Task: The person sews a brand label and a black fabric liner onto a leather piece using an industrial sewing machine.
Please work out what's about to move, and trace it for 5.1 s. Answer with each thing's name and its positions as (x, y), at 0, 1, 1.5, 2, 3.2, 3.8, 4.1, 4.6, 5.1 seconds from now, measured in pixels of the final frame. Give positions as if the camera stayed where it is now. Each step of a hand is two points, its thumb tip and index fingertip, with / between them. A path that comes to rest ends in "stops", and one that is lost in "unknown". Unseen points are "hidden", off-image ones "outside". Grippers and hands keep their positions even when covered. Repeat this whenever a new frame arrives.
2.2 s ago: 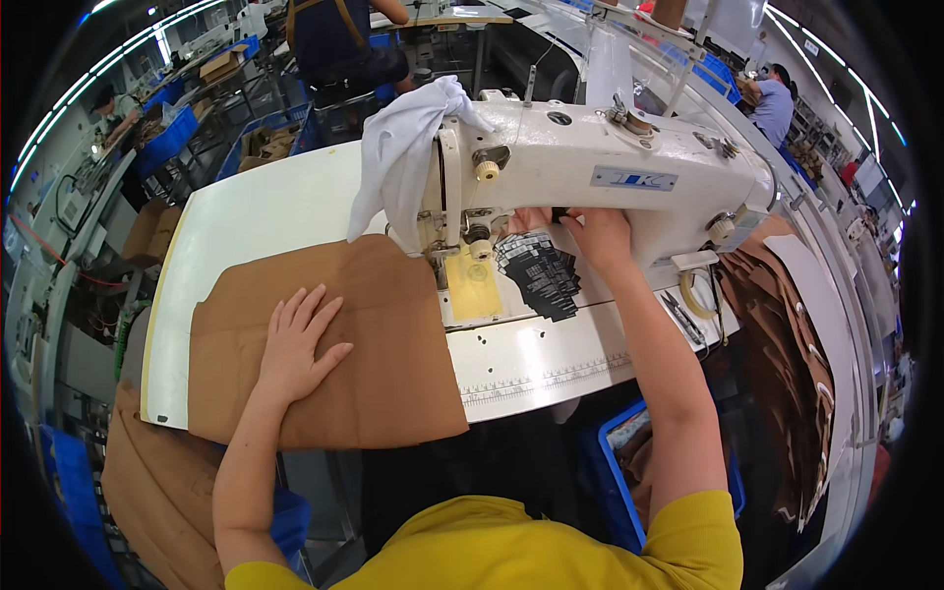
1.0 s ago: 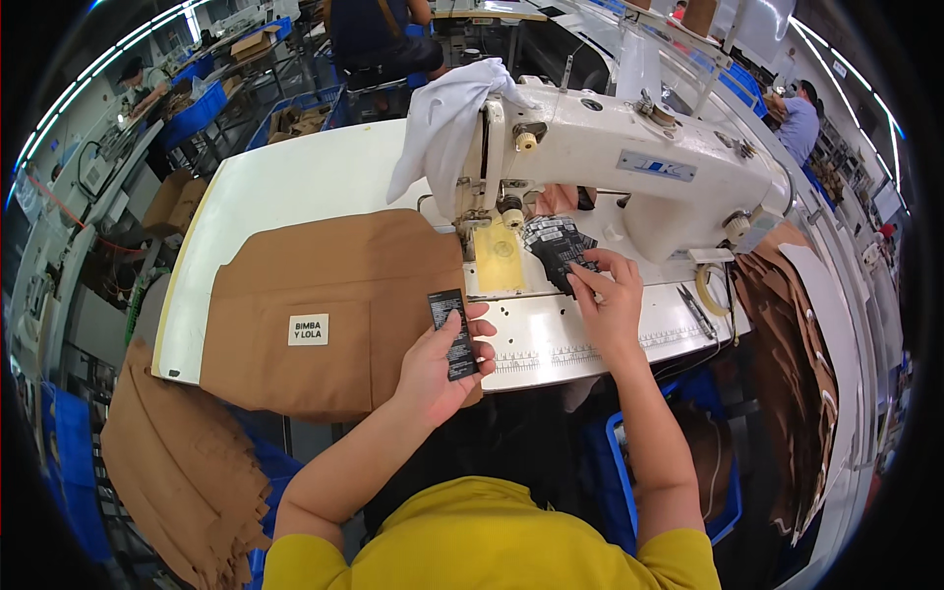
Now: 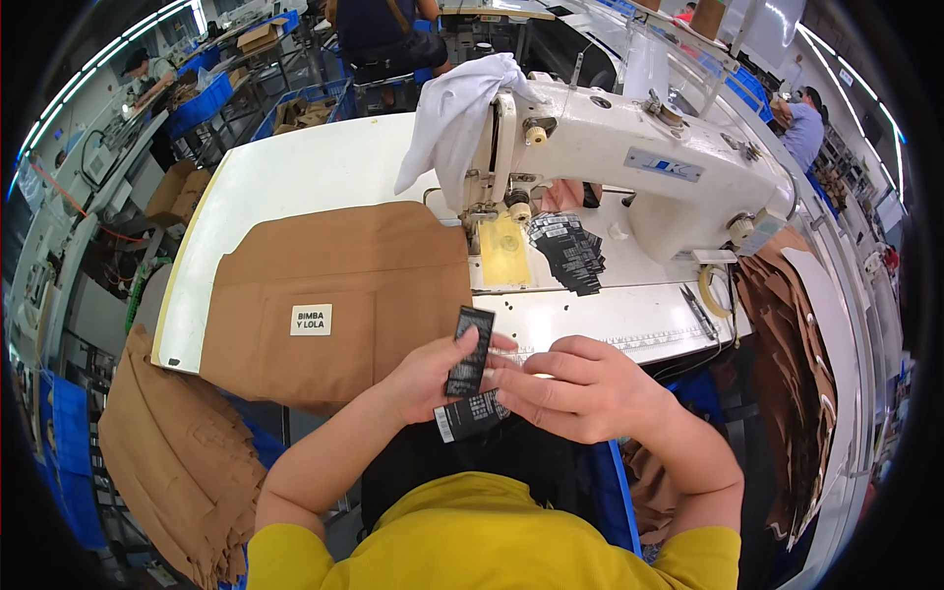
brown panel with BIMBA Y LOLA patch: (338, 304) (338, 304) (338, 304) (338, 304) (338, 304) (346, 309) (345, 290) (357, 289) (357, 286)
black printed care label: (469, 351) (427, 398) (421, 407) (460, 406) (468, 403) (450, 268) (435, 230) (433, 238) (419, 219)
black printed care label: (472, 416) (411, 380) (401, 387) hidden hidden hidden hidden hidden hidden
fanned pile of black labels: (568, 252) (546, 254) (555, 254) (572, 243) stops
left hand: (469, 321)/(506, 342) (437, 393)/(455, 400) (428, 396)/(448, 404) (475, 400)/(487, 414) (477, 401)/(496, 419) (437, 265)/(439, 261) (424, 226)/(427, 222) (434, 214)/(439, 213) (412, 198)/(420, 196)
right hand: (524, 396)/(514, 389) (576, 274)/(562, 241) (570, 277)/(549, 255) (505, 369)/(488, 336) (476, 384)/(468, 373) (474, 292)/(472, 279) (475, 287)/(472, 272) (493, 268)/(496, 259) (488, 272)/(490, 258)

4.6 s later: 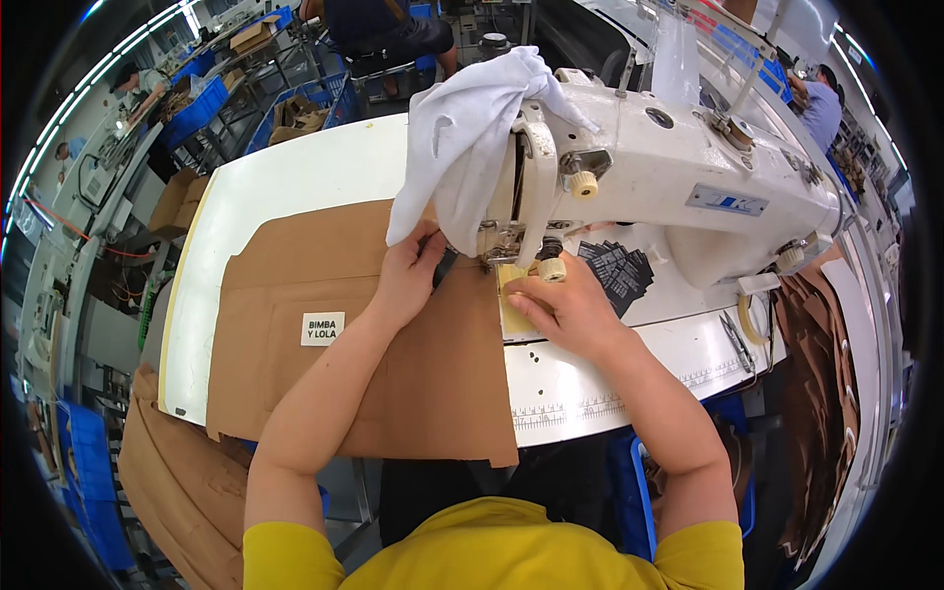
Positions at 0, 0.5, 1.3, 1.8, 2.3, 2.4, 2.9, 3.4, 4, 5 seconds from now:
black printed care label: (444, 265) (426, 246) (463, 312) (467, 311) (469, 327) (470, 323) (466, 308) stops
left hand: (443, 238)/(449, 235) (416, 223)/(425, 218) (464, 329)/(457, 304) (450, 321)/(449, 302) (465, 322)/(463, 317) (470, 320)/(464, 316) (465, 299)/(452, 299) (467, 301)/(454, 302) (467, 301)/(455, 303) (464, 329)/(477, 314)
right hand: (515, 304)/(517, 292) (508, 310)/(510, 293) (501, 318)/(503, 309) (504, 317)/(507, 307) (492, 337)/(493, 327) (494, 336)/(497, 326) (522, 320)/(525, 307) (520, 339)/(520, 322) (516, 343)/(515, 325) (510, 355)/(502, 327)

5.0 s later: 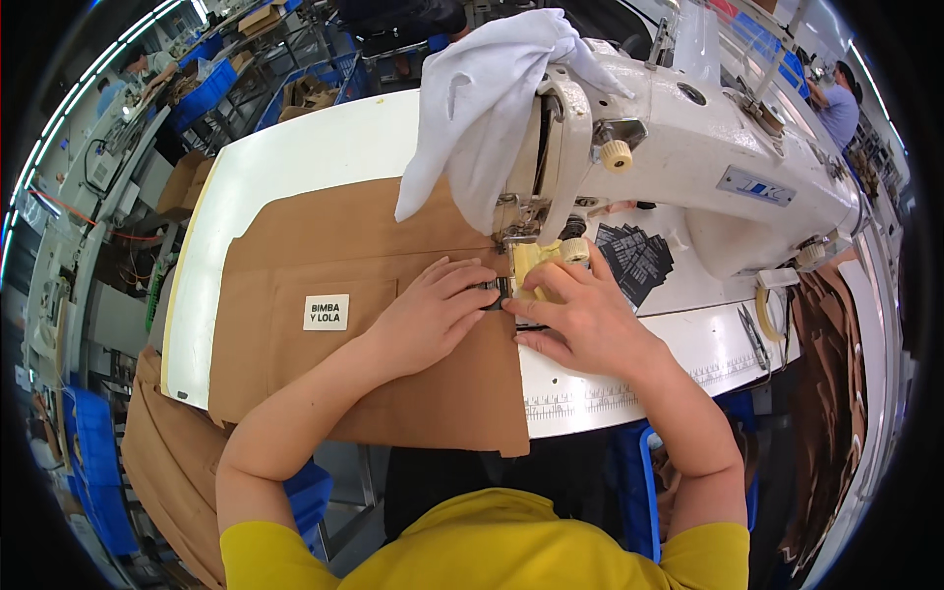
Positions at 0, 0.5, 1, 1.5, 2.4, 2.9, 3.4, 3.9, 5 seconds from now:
brown panel with BIMBA Y LOLA patch: (366, 313) (369, 300) (370, 299) (371, 287) (331, 310) stops
black printed care label: (487, 292) (487, 271) (490, 265) (488, 248) (414, 288) stops
brown panel with white tape strip: (174, 469) (174, 469) (174, 469) (174, 469) (174, 469) (174, 469) (189, 486) (180, 522) (200, 506)
left hand: (476, 312)/(491, 296) (475, 290)/(491, 273) (475, 289)/(490, 271) (473, 261)/(484, 245) (284, 406)/(268, 383) (232, 514)/(185, 492) (190, 470)/(191, 481) (268, 499)/(241, 479) (73, 395)/(72, 383)
right hand: (524, 340)/(516, 311) (521, 322)/(514, 283) (519, 320)/(514, 278) (519, 308)/(518, 267) (541, 295)/(555, 296) (547, 285)/(562, 290) (539, 295)/(555, 301) (271, 510)/(246, 466) (310, 548)/(294, 544)

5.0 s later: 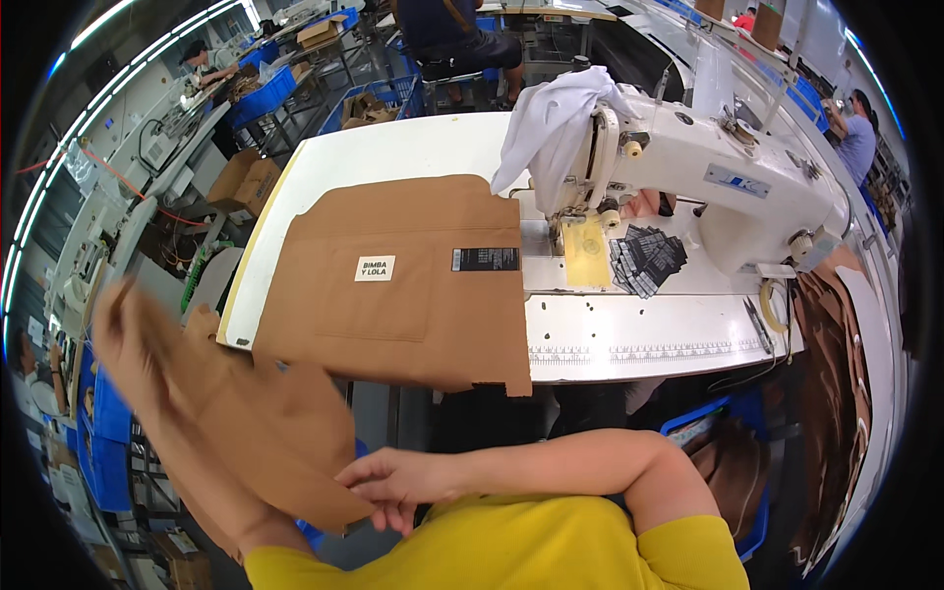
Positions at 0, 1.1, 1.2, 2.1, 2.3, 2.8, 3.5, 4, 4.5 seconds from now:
brown panel with BIMBA Y LOLA patch: (398, 280) (398, 280) (398, 280) (545, 334) (546, 340) (546, 323) (549, 334) stops
brown panel with white tape strip: (258, 420) (395, 312) (393, 309) (420, 314) stops
left hand: (141, 302)/(142, 292) (477, 253)/(469, 256) (467, 241)/(464, 245) (515, 263)/(503, 265) (520, 271)/(523, 255) (523, 268)/(515, 265) (527, 280)/(524, 275) stops
right hand: (352, 486)/(333, 487) (560, 315)/(562, 304) (534, 329)/(536, 311) (562, 299)/(572, 301) (552, 299)/(555, 292) (545, 275)/(539, 265) (545, 283)/(549, 281) stops

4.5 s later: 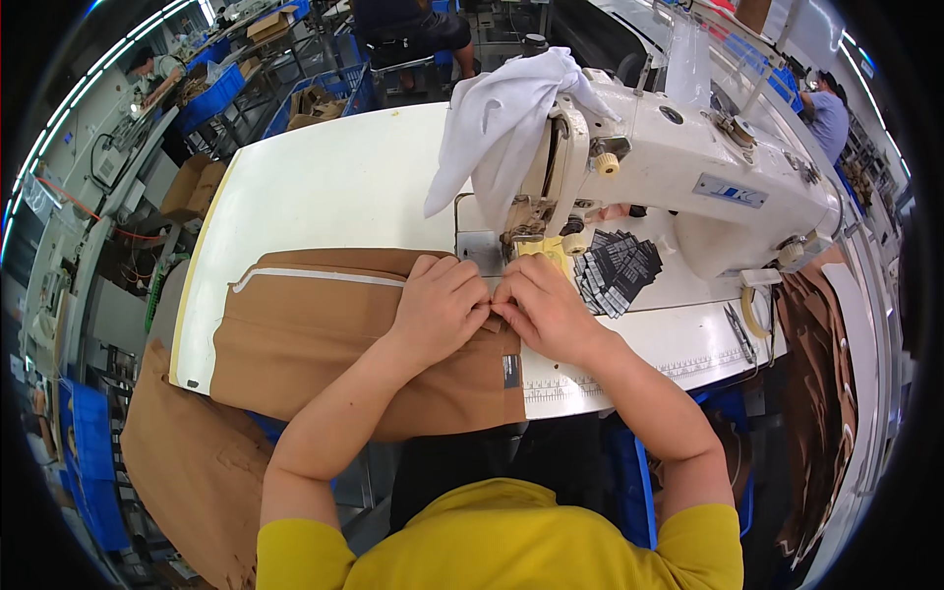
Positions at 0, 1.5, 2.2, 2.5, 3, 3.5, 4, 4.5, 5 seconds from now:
left hand: (483, 306)/(475, 306) (485, 303)/(475, 283) (502, 292)/(496, 288) (497, 292)/(488, 285) (497, 295)/(489, 289) (496, 292)/(494, 277) stops
right hand: (502, 308)/(504, 302) (505, 299)/(511, 290) (505, 289)/(501, 286) (508, 288)/(499, 286) (512, 293)/(506, 274) (515, 295)/(513, 270) stops

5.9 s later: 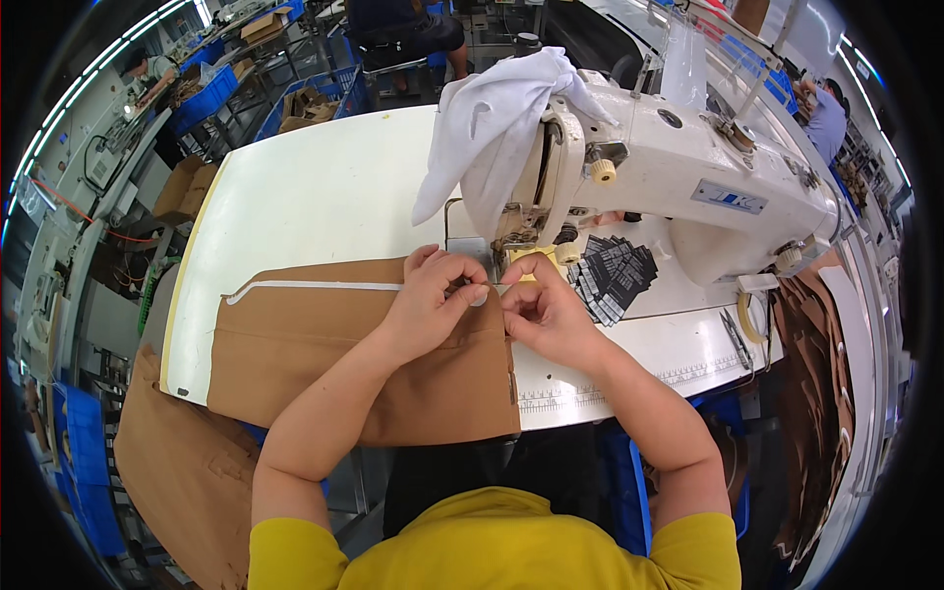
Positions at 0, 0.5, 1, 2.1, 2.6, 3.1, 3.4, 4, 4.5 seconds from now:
left hand: (479, 291)/(476, 286) (475, 289)/(475, 283) (474, 287)/(472, 284) (478, 298)/(476, 294) (481, 293)/(479, 291) (489, 283)/(488, 274) (490, 277)/(488, 275) (482, 316)/(494, 289) (483, 305)/(496, 277)
right hand: (499, 319)/(502, 282) (506, 317)/(498, 297) (508, 333)/(492, 320) (487, 321)/(503, 326) (513, 309)/(524, 305) (515, 323)/(502, 304) (517, 319)/(514, 305) (513, 318)/(509, 301) (515, 306)/(515, 294)

